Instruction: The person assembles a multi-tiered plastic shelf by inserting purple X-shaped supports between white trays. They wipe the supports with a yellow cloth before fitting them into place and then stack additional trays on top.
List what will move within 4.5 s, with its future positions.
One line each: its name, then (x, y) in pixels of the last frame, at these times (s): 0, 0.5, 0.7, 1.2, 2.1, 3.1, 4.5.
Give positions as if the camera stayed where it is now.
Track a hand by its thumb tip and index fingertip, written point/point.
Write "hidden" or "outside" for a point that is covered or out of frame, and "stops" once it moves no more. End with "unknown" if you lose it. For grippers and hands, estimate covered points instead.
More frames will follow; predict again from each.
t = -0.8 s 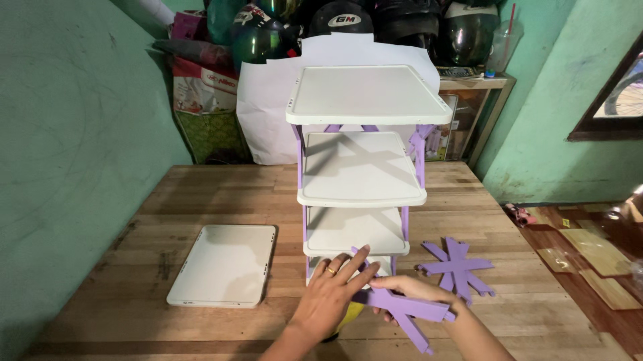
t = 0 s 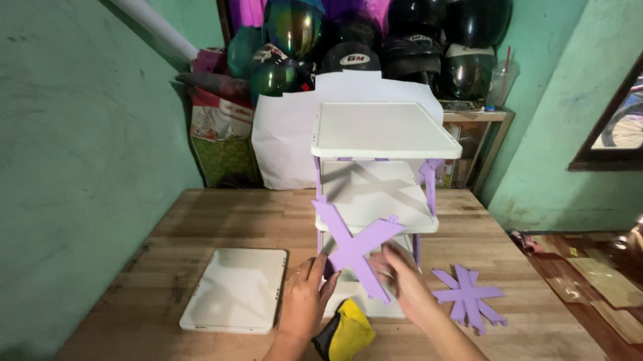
purple X-shaped support: (352, 250) (301, 230) (302, 232) (322, 235) (379, 105) (403, 109) (399, 113)
left hand: (335, 276)/(322, 254) (299, 262)/(283, 246) (302, 262)/(285, 247) (321, 263)/(301, 249) (361, 146)/(341, 121) (385, 151)/(367, 128) (356, 152)/(356, 147)
right hand: (390, 253)/(381, 247) (373, 223)/(376, 220) (392, 222)/(388, 221) (423, 199)/(417, 208) (435, 186)/(434, 168) (439, 171)/(440, 155) (432, 154)/(431, 148)

